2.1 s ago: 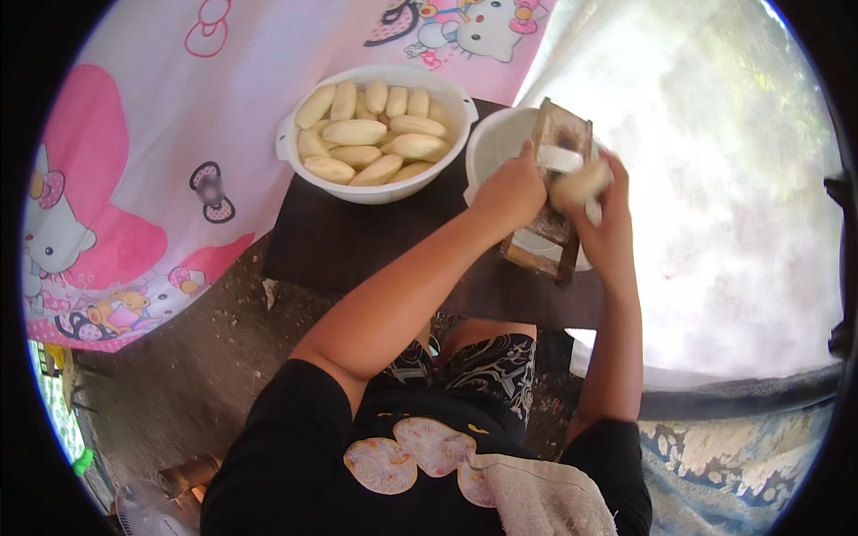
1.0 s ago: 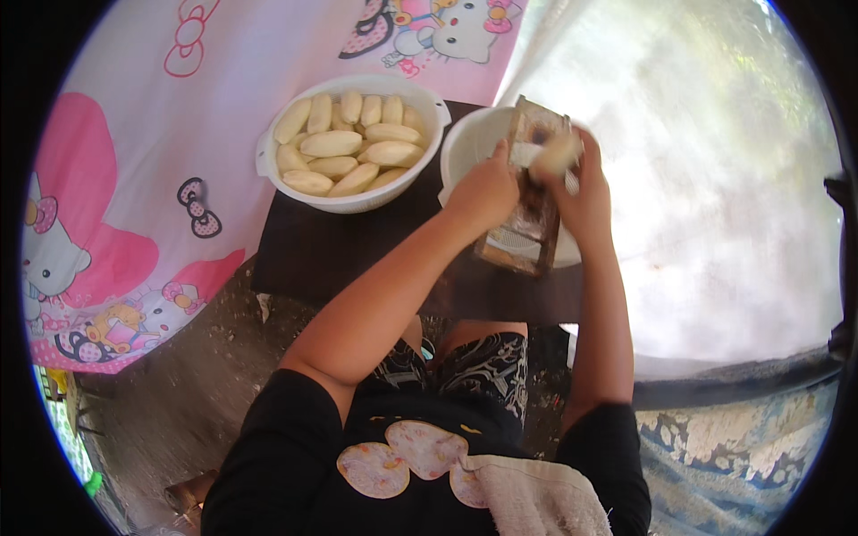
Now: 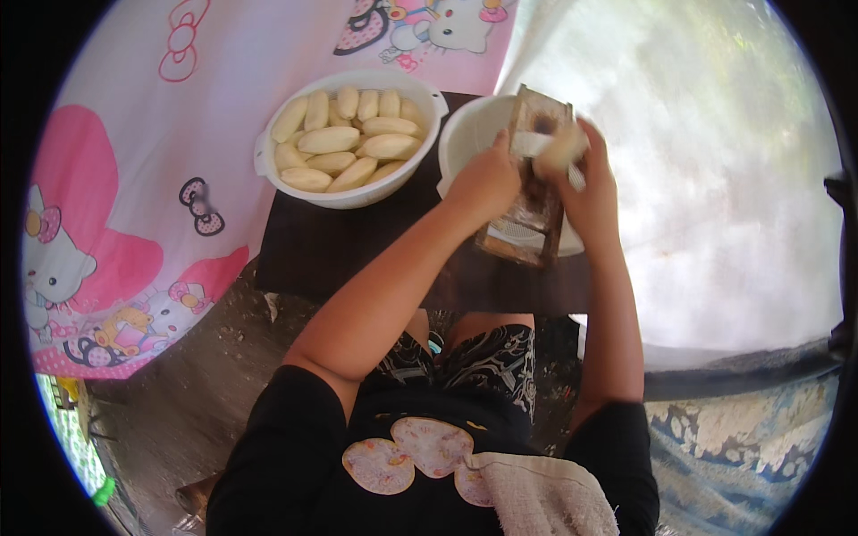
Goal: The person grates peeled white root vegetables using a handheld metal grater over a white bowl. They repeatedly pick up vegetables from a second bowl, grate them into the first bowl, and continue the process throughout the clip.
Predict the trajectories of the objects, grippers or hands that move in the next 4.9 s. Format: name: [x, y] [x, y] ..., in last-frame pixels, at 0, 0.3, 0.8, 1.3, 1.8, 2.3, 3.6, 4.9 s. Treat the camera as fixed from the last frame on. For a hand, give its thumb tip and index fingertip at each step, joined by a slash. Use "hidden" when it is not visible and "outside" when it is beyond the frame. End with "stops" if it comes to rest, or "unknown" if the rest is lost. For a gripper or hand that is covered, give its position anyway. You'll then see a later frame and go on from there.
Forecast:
wooden slicer with metal blade: [531, 177] [533, 179] [532, 180] [532, 181] [504, 148] [513, 159] [551, 181] [545, 182]
peeled banana piece: [559, 153] [556, 151] [556, 152] [552, 157] [594, 93] [701, 107] [584, 123] [566, 172]
left hand: [514, 156]/[498, 134] [516, 156]/[499, 133] [516, 157]/[500, 135] [514, 159]/[498, 136] [496, 117]/[499, 109] [513, 118]/[515, 116] [535, 157]/[522, 133] [529, 158]/[517, 133]
right hand: [551, 167]/[580, 117] [548, 169]/[575, 115] [544, 172]/[575, 120] [544, 172]/[574, 117] [597, 90]/[606, 86] [695, 120]/[711, 71] [576, 135]/[602, 100] [557, 190]/[586, 143]

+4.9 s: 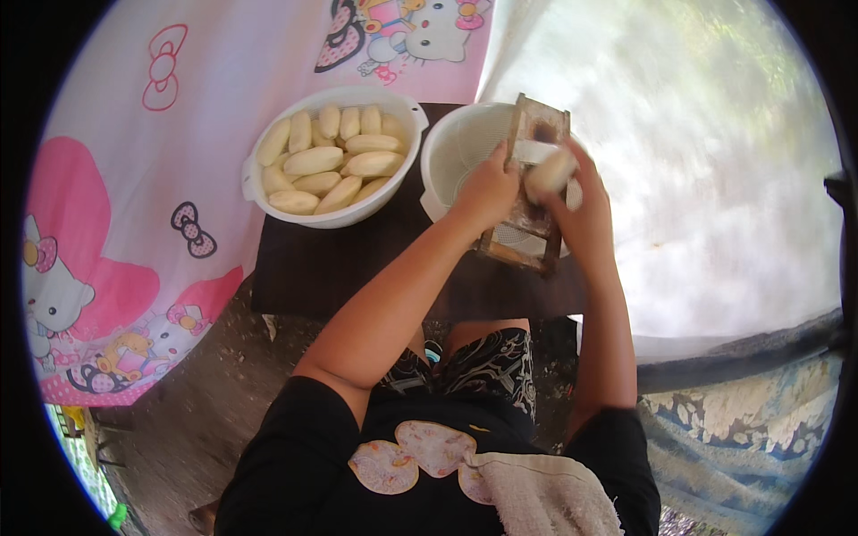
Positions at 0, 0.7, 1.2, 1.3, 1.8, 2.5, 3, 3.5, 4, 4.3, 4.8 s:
peeled banana piece: [551, 174] [555, 115] [558, 115] [559, 132] [560, 131] [553, 196] [553, 187] [553, 169] [549, 152] [545, 129] [543, 134]
right hand: [543, 192]/[569, 143] [545, 130]/[569, 95] [549, 131]/[574, 96] [548, 146]/[575, 107] [552, 145]/[578, 108] [543, 215]/[571, 167] [547, 212]/[572, 161] [545, 188]/[570, 139] [540, 170]/[563, 124] [537, 144]/[561, 103] [536, 150]/[561, 112]

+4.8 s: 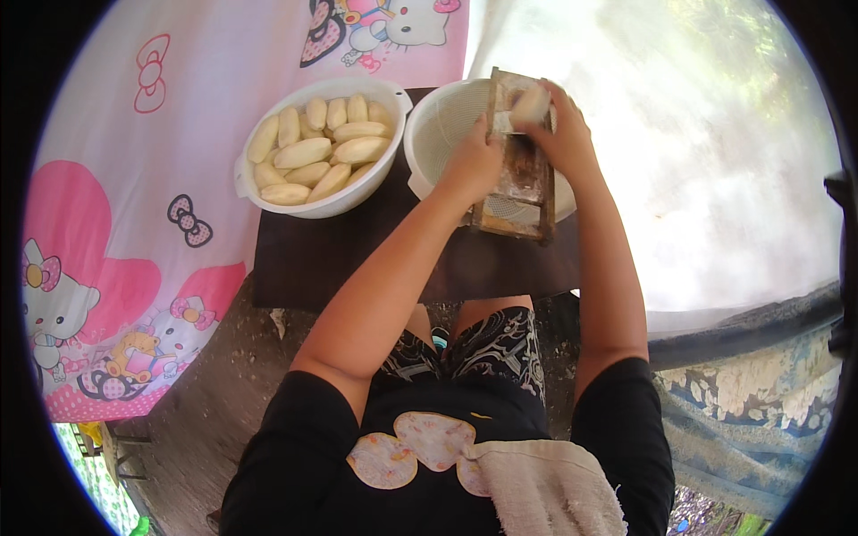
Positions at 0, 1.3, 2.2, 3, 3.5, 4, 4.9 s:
peeled banana piece: [530, 107] [537, 92] [536, 101] [531, 133] [533, 154] [528, 153] [532, 120]
right hand: [523, 124]/[546, 84] [524, 102]/[548, 68] [526, 115]/[547, 76] [525, 151]/[540, 98] [533, 173]/[540, 119] [520, 169]/[533, 117] [523, 139]/[535, 94]

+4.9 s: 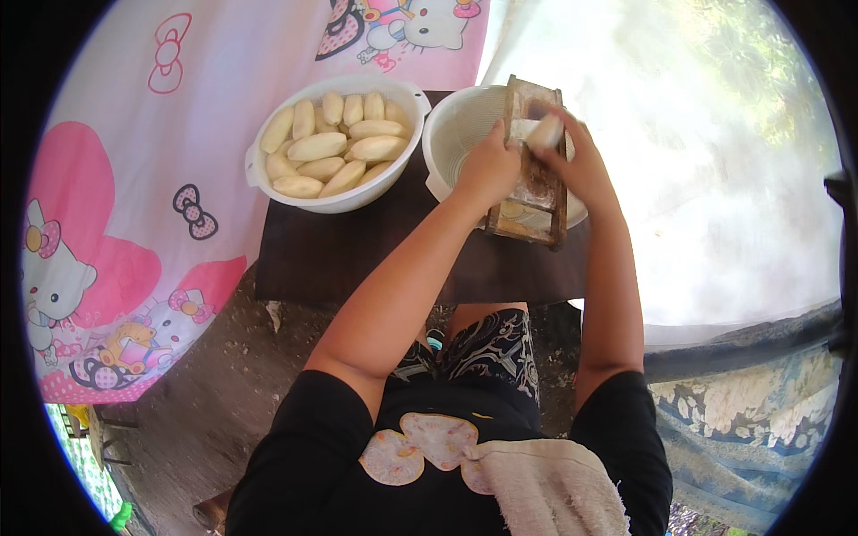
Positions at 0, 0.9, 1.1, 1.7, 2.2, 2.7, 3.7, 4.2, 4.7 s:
peeled banana piece: [544, 133] [546, 113] [548, 123] [544, 155] [544, 129] [545, 116] [545, 104] [542, 106] [544, 161]
right hand: [535, 151]/[549, 108] [536, 125]/[549, 92] [539, 136]/[550, 101] [536, 168]/[549, 126] [537, 140]/[547, 105] [537, 127]/[545, 96] [535, 110]/[545, 90] [532, 116]/[546, 91] [545, 167]/[549, 146]

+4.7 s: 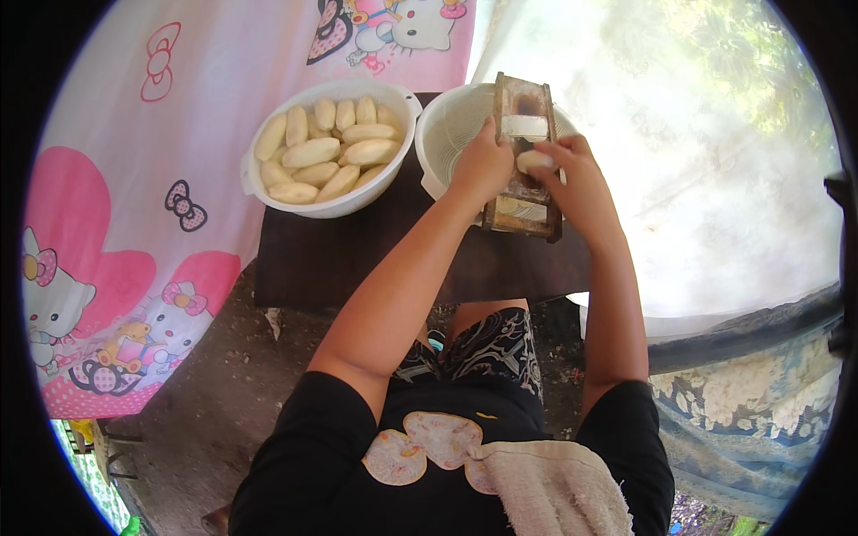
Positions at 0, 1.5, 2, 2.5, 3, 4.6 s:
peeled banana piece: [535, 162] [539, 102] [534, 103] [535, 109] [533, 122] [536, 144]
right hand: [536, 168]/[539, 147] [532, 98]/[538, 97] [531, 103]/[536, 102] [536, 106]/[537, 108] [533, 120]/[540, 114] [536, 150]/[534, 129]

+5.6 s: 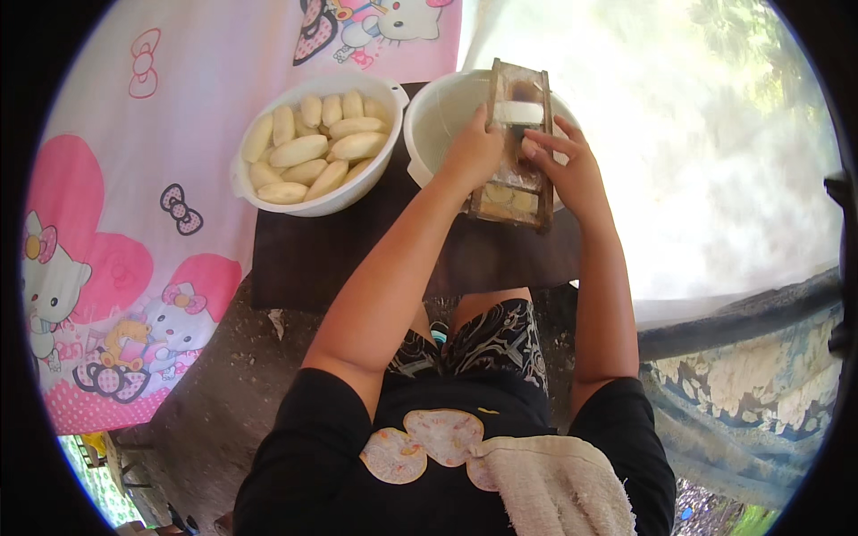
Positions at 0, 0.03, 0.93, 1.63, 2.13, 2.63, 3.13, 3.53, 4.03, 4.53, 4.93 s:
wooden slicer with metal blade: [516, 145] [516, 145] hidden [515, 142] [516, 143] [514, 140] [511, 137] [474, 105] [460, 94] [475, 114] [458, 104]
peeled banana piece: [530, 145] [529, 143] [531, 109] hidden hidden hidden hidden hidden hidden hidden hidden
right hand: [525, 143]/[530, 126] [525, 144]/[530, 127] [525, 108]/[529, 102] [528, 111]/[531, 106] [530, 127]/[534, 121] [528, 127]/[532, 123] [533, 78]/[551, 69] [566, 33]/[563, 35] [588, 92]/[580, 93] [556, 144]/[564, 136] [526, 168]/[516, 152]

